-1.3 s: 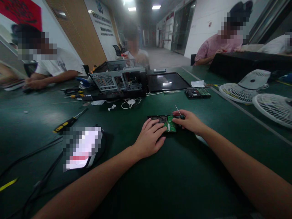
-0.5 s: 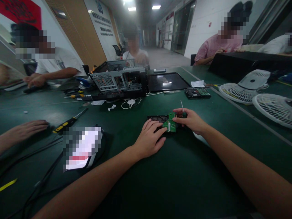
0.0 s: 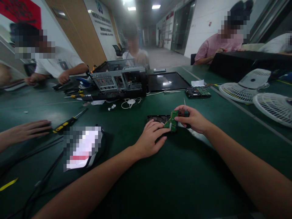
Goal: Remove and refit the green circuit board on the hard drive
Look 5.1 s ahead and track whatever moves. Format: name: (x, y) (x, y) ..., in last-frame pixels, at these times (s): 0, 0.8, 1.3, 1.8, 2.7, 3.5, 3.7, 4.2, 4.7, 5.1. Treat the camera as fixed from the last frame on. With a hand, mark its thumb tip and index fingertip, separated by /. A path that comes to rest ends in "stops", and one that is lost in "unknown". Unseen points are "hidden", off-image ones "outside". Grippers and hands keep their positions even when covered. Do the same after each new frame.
green-handled screwdriver: (186, 112) (183, 112) (181, 114) (181, 114) (183, 113) (179, 103) (179, 105) (181, 112) (177, 114) (177, 113)
right hand: (175, 118)/(175, 111) (172, 118)/(171, 111) (171, 119)/(171, 112) (171, 120)/(172, 114) (179, 113)/(177, 113) (177, 102)/(178, 103) (178, 105)/(179, 106) (178, 112)/(178, 113) (172, 116)/(171, 116) (170, 116)/(169, 116)

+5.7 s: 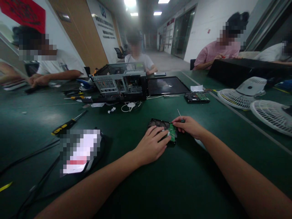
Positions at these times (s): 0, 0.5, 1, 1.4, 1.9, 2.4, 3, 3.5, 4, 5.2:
green-handled screwdriver: (182, 119) (184, 117) (187, 113) (190, 109) (187, 112) (185, 113) (186, 112) (186, 112) (185, 113) (185, 114)
right hand: (172, 123)/(172, 123) (180, 118)/(182, 113) (184, 111)/(187, 110) (188, 105)/(189, 104) (183, 108)/(185, 109) (181, 109)/(183, 110) (181, 109)/(183, 109) (182, 108)/(183, 109) (180, 111)/(185, 103) (184, 108)/(184, 106)

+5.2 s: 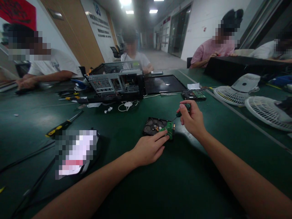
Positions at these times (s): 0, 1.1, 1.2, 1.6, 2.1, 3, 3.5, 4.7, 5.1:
right hand: (181, 106)/(181, 104) (188, 103)/(178, 107) (187, 102)/(177, 107) (184, 103)/(176, 111) (182, 105)/(174, 113) (182, 106)/(173, 114) (181, 107)/(173, 113) (181, 105)/(173, 112) (182, 104)/(175, 111)

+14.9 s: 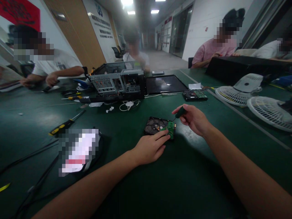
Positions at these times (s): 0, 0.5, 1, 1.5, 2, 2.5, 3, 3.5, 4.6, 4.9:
right hand: (183, 104)/(176, 111) (185, 102)/(177, 109) (183, 103)/(175, 108) (182, 104)/(177, 110) (183, 103)/(175, 107) (183, 102)/(178, 108) (186, 100)/(177, 108) (185, 102)/(178, 108) stops

